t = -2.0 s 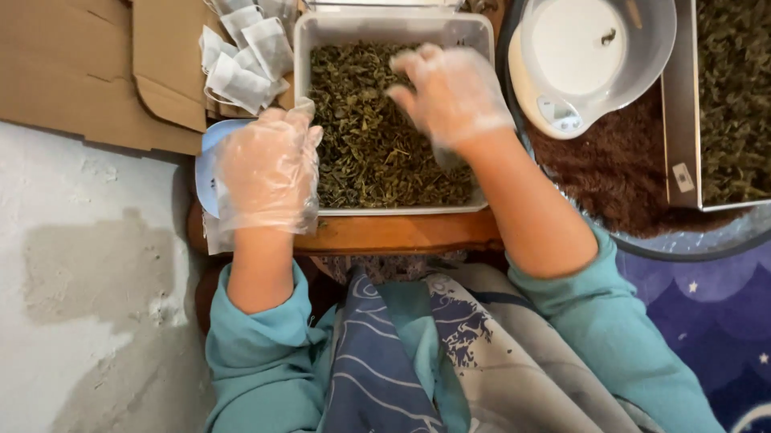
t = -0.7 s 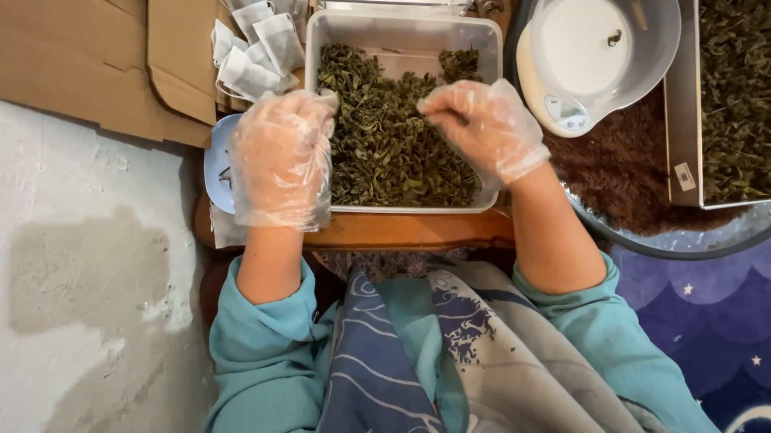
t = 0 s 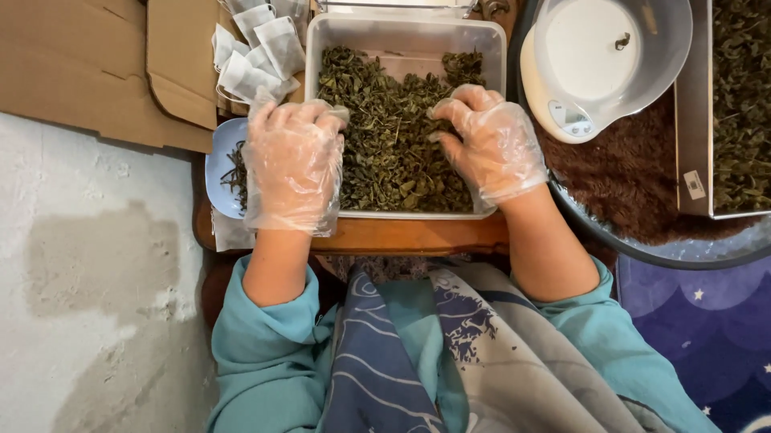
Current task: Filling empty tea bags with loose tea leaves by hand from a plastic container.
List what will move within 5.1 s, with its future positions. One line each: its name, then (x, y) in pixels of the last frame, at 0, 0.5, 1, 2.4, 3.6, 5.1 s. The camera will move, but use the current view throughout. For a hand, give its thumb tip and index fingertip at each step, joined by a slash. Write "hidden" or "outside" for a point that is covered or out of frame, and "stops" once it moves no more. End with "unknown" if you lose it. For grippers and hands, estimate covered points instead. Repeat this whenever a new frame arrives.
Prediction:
left hand: (342, 134)/(335, 129) (349, 133)/(343, 128) (343, 132)/(345, 122) (391, 152)/(384, 144) (400, 143)/(397, 139) (393, 141)/(390, 144)
right hand: (441, 134)/(441, 118) (406, 126)/(408, 130) (412, 102)/(388, 95) (425, 149)/(424, 131) (414, 144)/(414, 145) (406, 150)/(405, 143)

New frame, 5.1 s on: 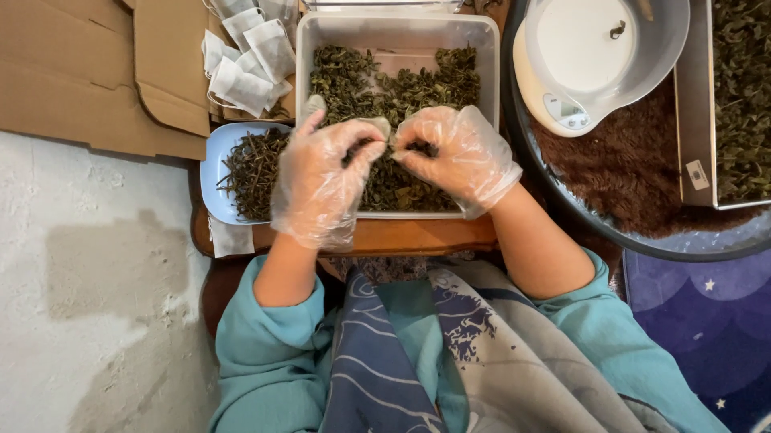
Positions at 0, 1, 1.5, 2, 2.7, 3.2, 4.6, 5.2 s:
left hand: (383, 143)/(380, 146) (366, 147)/(364, 144) (386, 139)/(382, 144) (387, 146)/(384, 147) (396, 151)/(386, 149) (328, 136)/(328, 131) (382, 166)/(380, 156) (355, 145)/(355, 133)
right hand: (397, 151)/(396, 145) (398, 151)/(402, 149) (421, 131)/(418, 124) (421, 129)/(417, 118) (392, 151)/(384, 136) (413, 132)/(409, 122) (404, 162)/(410, 148) (409, 140)/(401, 131)

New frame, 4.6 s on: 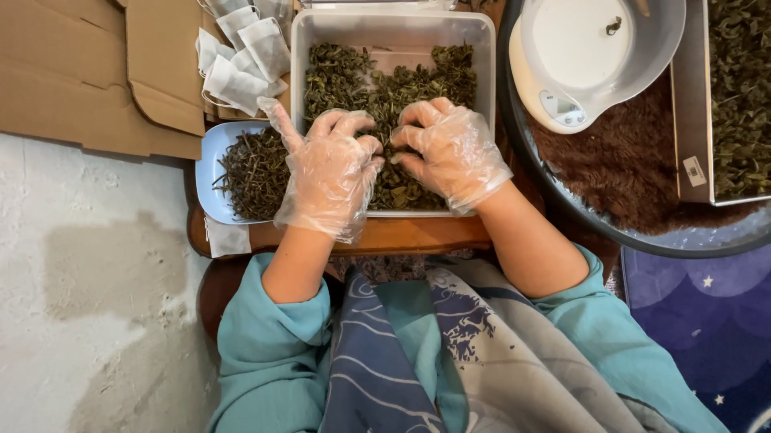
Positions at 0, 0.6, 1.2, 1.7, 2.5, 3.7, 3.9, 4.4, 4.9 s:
left hand: (377, 164)/(375, 153) (349, 142)/(349, 130) (349, 142)/(351, 143) (364, 148)/(364, 147) (383, 143)/(376, 142) (362, 143)/(351, 140) (364, 153)/(363, 145) (386, 148)/(379, 133) (390, 139)/(388, 143)
right hand: (400, 159)/(405, 145) (404, 137)/(395, 127) (403, 153)/(381, 150) (389, 154)/(397, 148) (403, 139)/(383, 132) (396, 145)/(387, 123) (395, 147)/(398, 138) (396, 128)/(396, 132) (394, 140)/(393, 137)

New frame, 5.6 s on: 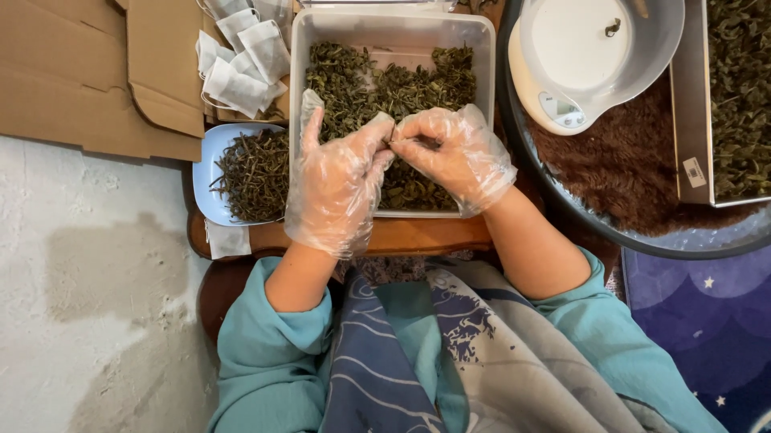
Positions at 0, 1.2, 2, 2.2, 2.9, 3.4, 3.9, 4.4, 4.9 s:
loose dried tea leaves: (390, 137) (376, 140) (381, 135) (381, 134) (386, 141) (383, 145) (383, 149) (370, 142) (382, 146)
left hand: (391, 156)/(394, 147) (290, 139)/(290, 135) (362, 169)/(365, 160) (357, 170)/(360, 162) (348, 142)/(341, 116) (352, 160)/(336, 145) (322, 135)/(329, 125) (341, 139)/(344, 126) (336, 134)/(338, 133)
right hand: (396, 142)/(395, 139) (412, 129)/(402, 113) (392, 163)/(391, 148) (392, 185)/(394, 173) (409, 122)/(429, 65) (396, 137)/(407, 98) (399, 111)/(386, 80) (385, 188)/(373, 150) (413, 114)/(407, 117)

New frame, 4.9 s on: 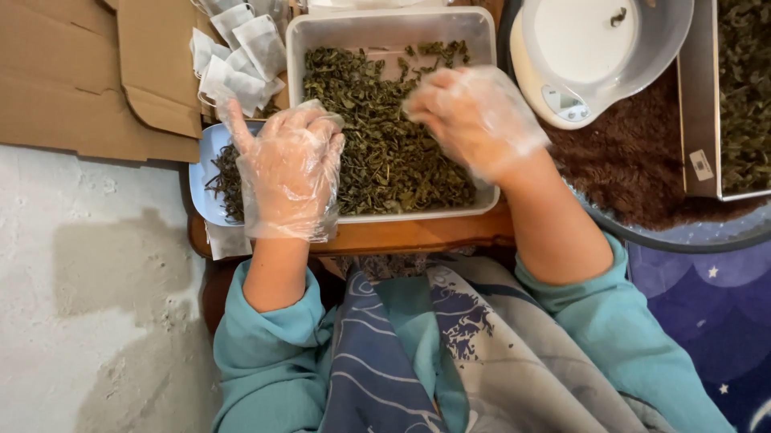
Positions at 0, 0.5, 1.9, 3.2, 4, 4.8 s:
left hand: (334, 130)/(336, 129) (315, 116)/(310, 119) (332, 128)/(331, 121) (354, 143)/(350, 156) (342, 131)/(334, 135) (348, 153)/(347, 143)
right hand: (412, 109)/(406, 113) (304, 119)/(293, 47) (425, 122)/(411, 119) (417, 117)/(422, 110) (414, 122)/(424, 120) (413, 131)/(406, 129)

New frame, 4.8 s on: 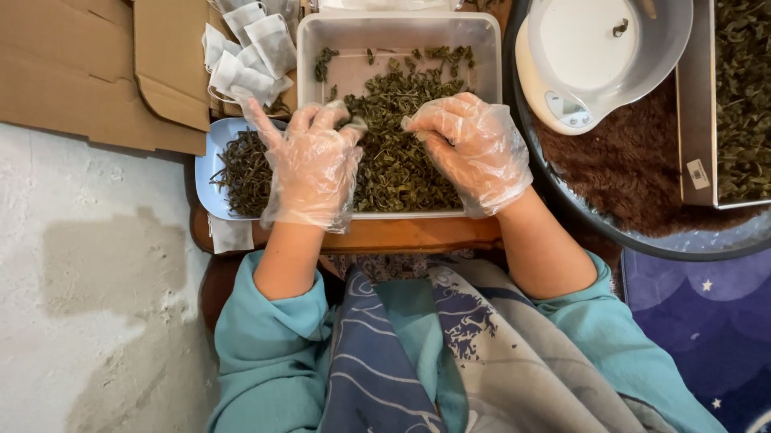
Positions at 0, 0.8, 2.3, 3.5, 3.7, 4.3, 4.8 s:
left hand: (353, 151)/(353, 141) (360, 138)/(356, 132) (257, 155)/(261, 146) (333, 150)/(329, 142) (362, 142)/(351, 144) (364, 137)/(353, 137) (389, 149)/(387, 141)
right hand: (420, 129)/(413, 127) (414, 135)/(411, 135) (418, 162)/(424, 143) (409, 187)/(407, 164) (407, 185)/(406, 163) (425, 124)/(422, 109) (391, 152)/(387, 127)

